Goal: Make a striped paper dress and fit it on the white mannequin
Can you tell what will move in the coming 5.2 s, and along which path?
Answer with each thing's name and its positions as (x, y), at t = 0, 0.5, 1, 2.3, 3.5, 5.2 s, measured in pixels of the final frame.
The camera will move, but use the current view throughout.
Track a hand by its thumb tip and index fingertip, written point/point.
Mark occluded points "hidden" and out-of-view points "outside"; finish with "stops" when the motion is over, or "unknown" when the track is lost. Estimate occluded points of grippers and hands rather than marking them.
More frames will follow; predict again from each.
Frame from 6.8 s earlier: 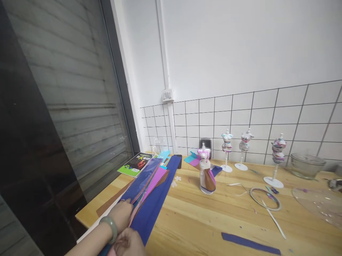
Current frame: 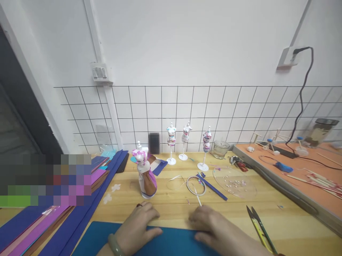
teal paper sheet: (160, 242) (134, 240) (166, 242) (172, 235) (170, 230) (164, 230)
left hand: (160, 235)/(160, 222) (169, 244)/(165, 242) outside/(166, 248) (146, 212)/(152, 215) outside/(173, 231) outside

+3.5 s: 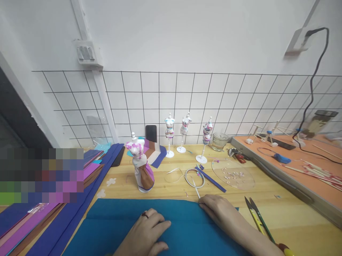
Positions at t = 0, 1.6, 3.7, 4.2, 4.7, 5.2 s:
teal paper sheet: (168, 224) (162, 225) (133, 240) (138, 242) (146, 242) (148, 241)
left hand: (164, 251)/(171, 225) outside/(165, 254) (104, 187)/(102, 184) (113, 184)/(113, 178) (143, 213)/(140, 215) (143, 211)/(141, 213)
right hand: (201, 203)/(201, 211) (208, 214)/(210, 222) unknown

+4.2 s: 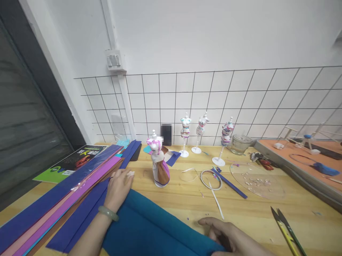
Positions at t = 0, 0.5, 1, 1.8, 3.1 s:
teal paper sheet: (156, 229) (163, 231) (164, 230) (162, 230) (175, 235)
left hand: (133, 175)/(133, 170) (160, 205)/(157, 206) (159, 203)/(158, 205) (158, 202)/(157, 205) (163, 209)/(162, 208)
right hand: outside/(197, 227) (209, 233)/(199, 224) (209, 235)/(199, 222) (208, 234)/(199, 227) outside

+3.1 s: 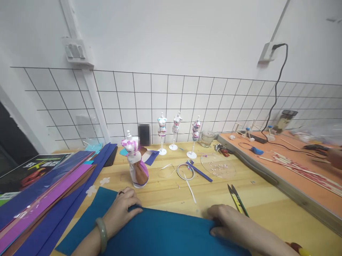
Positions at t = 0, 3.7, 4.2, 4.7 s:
teal paper sheet: (155, 231) (143, 233) (142, 230) (149, 229)
left hand: (142, 209)/(141, 209) (167, 254)/(172, 215) (165, 255)/(172, 217) (164, 249)/(173, 215)

